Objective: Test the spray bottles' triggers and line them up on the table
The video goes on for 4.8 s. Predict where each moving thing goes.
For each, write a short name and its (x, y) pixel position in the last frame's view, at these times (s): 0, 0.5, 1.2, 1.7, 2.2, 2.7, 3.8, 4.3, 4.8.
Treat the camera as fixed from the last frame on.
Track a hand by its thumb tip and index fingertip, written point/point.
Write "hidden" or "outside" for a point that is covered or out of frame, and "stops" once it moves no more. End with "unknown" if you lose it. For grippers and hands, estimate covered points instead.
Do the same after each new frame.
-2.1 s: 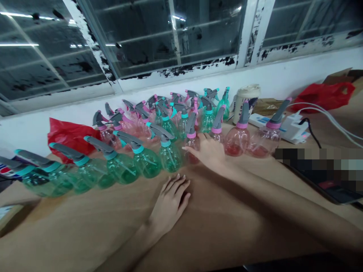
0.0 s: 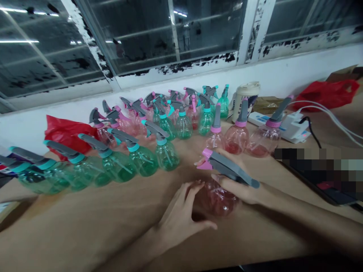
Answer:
pink spray bottle with grey head: (222, 188) (215, 179) (209, 175) (208, 177) (210, 175) stops
left hand: (216, 230)/(205, 184) (207, 220)/(202, 179) (205, 214)/(198, 182) (203, 209)/(198, 181) (202, 208)/(198, 181) (200, 202)/(197, 179) stops
right hand: (214, 176)/(208, 172) (207, 167)/(198, 166) (199, 162)/(194, 160) (200, 165)/(192, 161) (201, 163)/(195, 164) (201, 162)/(197, 165) (202, 161)/(201, 168) (202, 165)/(193, 155) (202, 164)/(194, 156)

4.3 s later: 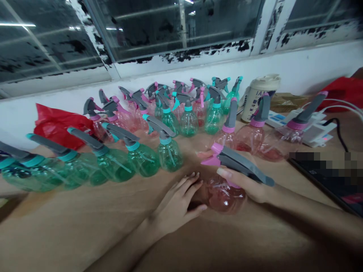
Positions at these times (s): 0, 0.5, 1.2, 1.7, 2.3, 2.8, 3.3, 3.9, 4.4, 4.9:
pink spray bottle with grey head: (228, 186) (229, 186) (229, 186) (229, 186) (229, 188) (231, 190) (229, 191) (219, 166) (198, 148) (195, 144)
left hand: (205, 208)/(202, 183) (205, 208)/(202, 183) (204, 207)/(202, 184) (205, 206)/(203, 185) (205, 207)/(203, 185) (205, 207)/(203, 185) (206, 207)/(204, 184) (199, 197)/(194, 181) (198, 196)/(194, 181) (196, 196)/(193, 180)
right hand: (217, 172)/(204, 159) (216, 171)/(206, 160) (216, 168)/(218, 176) (213, 173)/(205, 168) (214, 169)/(207, 171) (216, 170)/(212, 176) (216, 188)/(209, 158) (215, 180)/(222, 158) (195, 156)/(203, 140) (201, 156)/(206, 132)

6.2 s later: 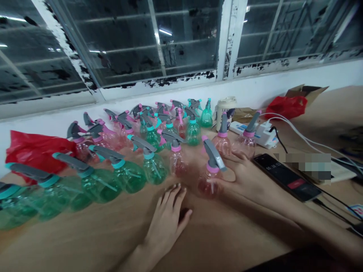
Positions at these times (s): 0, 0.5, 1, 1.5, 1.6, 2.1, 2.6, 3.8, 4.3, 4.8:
pink spray bottle with grey head: (207, 175) (215, 201) (218, 200) (220, 188) (217, 184) (216, 170) (213, 169) (208, 165) stops
left hand: (186, 209)/(186, 191) (209, 222)/(199, 188) (219, 222)/(203, 190) (195, 207)/(194, 185) (194, 208)/(194, 186) (193, 205)/(191, 189) stops

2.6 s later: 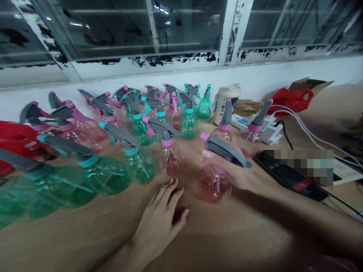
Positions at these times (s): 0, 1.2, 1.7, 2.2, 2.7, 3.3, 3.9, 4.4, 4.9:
pink spray bottle with grey head: (216, 175) (210, 170) stops
right hand: (204, 154)/(207, 157) (198, 155)/(196, 153) (198, 154)/(195, 153) (197, 155)/(193, 150) (196, 152)/(200, 154) (198, 154)/(196, 143) (197, 152)/(196, 152) (196, 153)/(202, 156) (199, 154)/(198, 153)

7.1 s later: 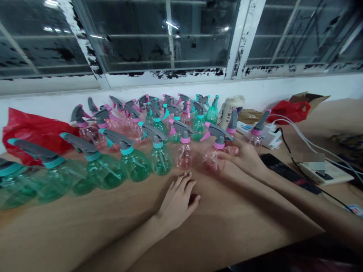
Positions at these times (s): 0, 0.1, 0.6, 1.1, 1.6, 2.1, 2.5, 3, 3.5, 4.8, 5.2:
pink spray bottle with grey head: (216, 153) (213, 150) (207, 143) stops
pink spray bottle with grey head: (230, 138) (230, 138) (230, 138) (230, 138) (229, 138) (243, 169) (229, 209) (227, 207) (224, 185) hidden (228, 184)
left hand: (197, 196)/(196, 183) (197, 196)/(196, 183) (196, 196)/(196, 183) (196, 194)/(196, 182) (195, 193)/(196, 180) (216, 207)/(213, 183) (239, 247)/(218, 189) (235, 245)/(216, 188) (199, 219)/(195, 187) (199, 213)/(195, 186) (196, 207)/(195, 186)
right hand: (217, 153)/(218, 140) (214, 148)/(215, 140) (207, 141)/(210, 134) (238, 139)/(242, 135) (227, 139)/(236, 133) (241, 177)/(244, 164) (249, 239)/(222, 188) (215, 198)/(209, 189) (214, 172)/(216, 175) unknown

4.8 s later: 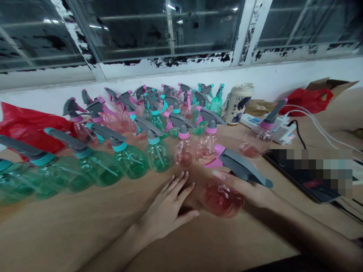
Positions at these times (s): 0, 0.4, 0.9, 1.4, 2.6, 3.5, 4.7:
left hand: (198, 214)/(195, 185) (196, 208)/(195, 185) stops

